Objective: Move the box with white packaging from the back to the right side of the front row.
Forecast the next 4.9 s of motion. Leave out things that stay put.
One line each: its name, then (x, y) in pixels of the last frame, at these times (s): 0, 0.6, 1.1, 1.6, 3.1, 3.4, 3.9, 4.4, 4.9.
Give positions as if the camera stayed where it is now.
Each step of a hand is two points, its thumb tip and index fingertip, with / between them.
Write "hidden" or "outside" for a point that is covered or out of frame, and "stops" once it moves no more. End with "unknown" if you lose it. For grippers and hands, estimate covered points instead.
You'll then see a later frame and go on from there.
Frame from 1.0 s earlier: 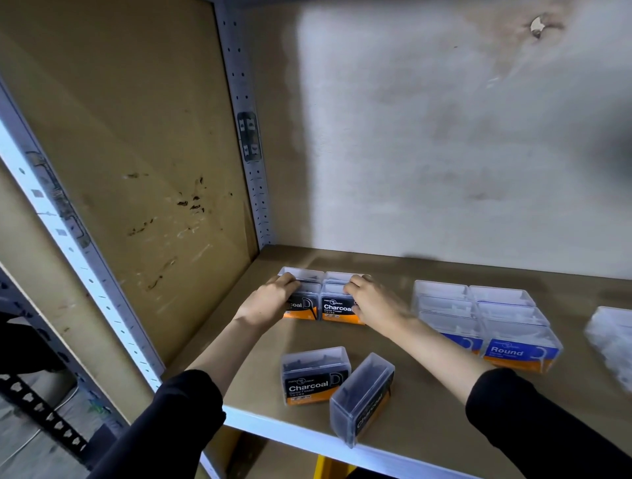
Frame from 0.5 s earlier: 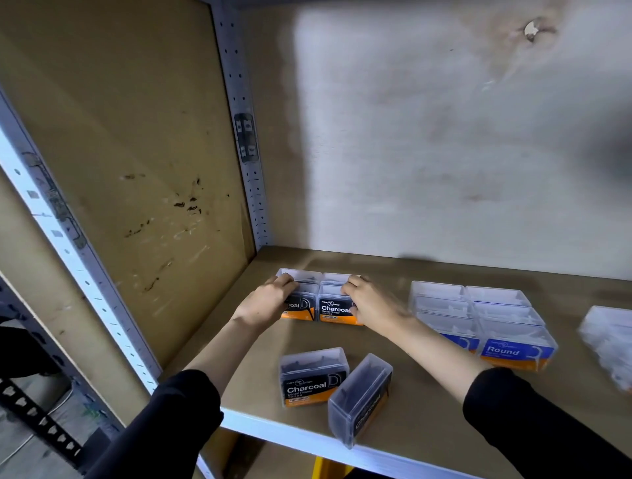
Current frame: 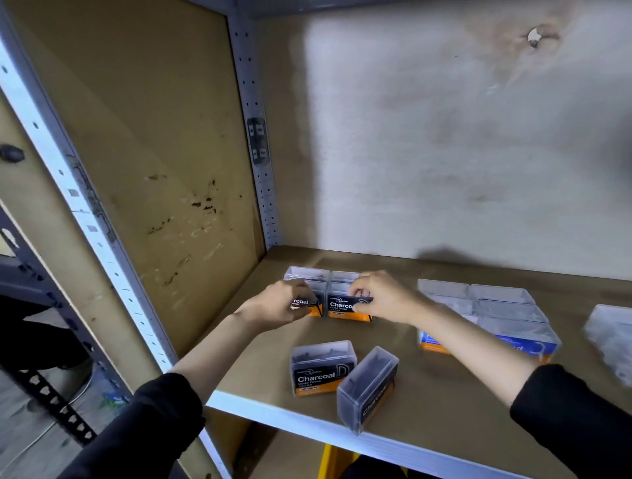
Charcoal floss pick box, black and orange label: (323, 368) (319, 362) (296, 319) (302, 319) (303, 311) stops
Charcoal floss pick box, black and orange label: (367, 388) (364, 384) (354, 315) (350, 318) stops
left hand: (309, 306)/(315, 297) (314, 362)/(318, 336) (285, 316)/(298, 295) (290, 320)/(301, 289) (285, 308)/(299, 288) (299, 312)/(296, 288) (258, 280)/(272, 271) (275, 279)/(293, 268) (280, 278)/(292, 267)
right hand: (352, 300)/(345, 290) (376, 384)/(356, 356) (357, 317)/(371, 312) (360, 322)/(363, 301) (362, 310)/(358, 296) (354, 304)/(358, 288) (394, 275)/(391, 278) (378, 282)/(364, 281) (376, 282)/(362, 285)

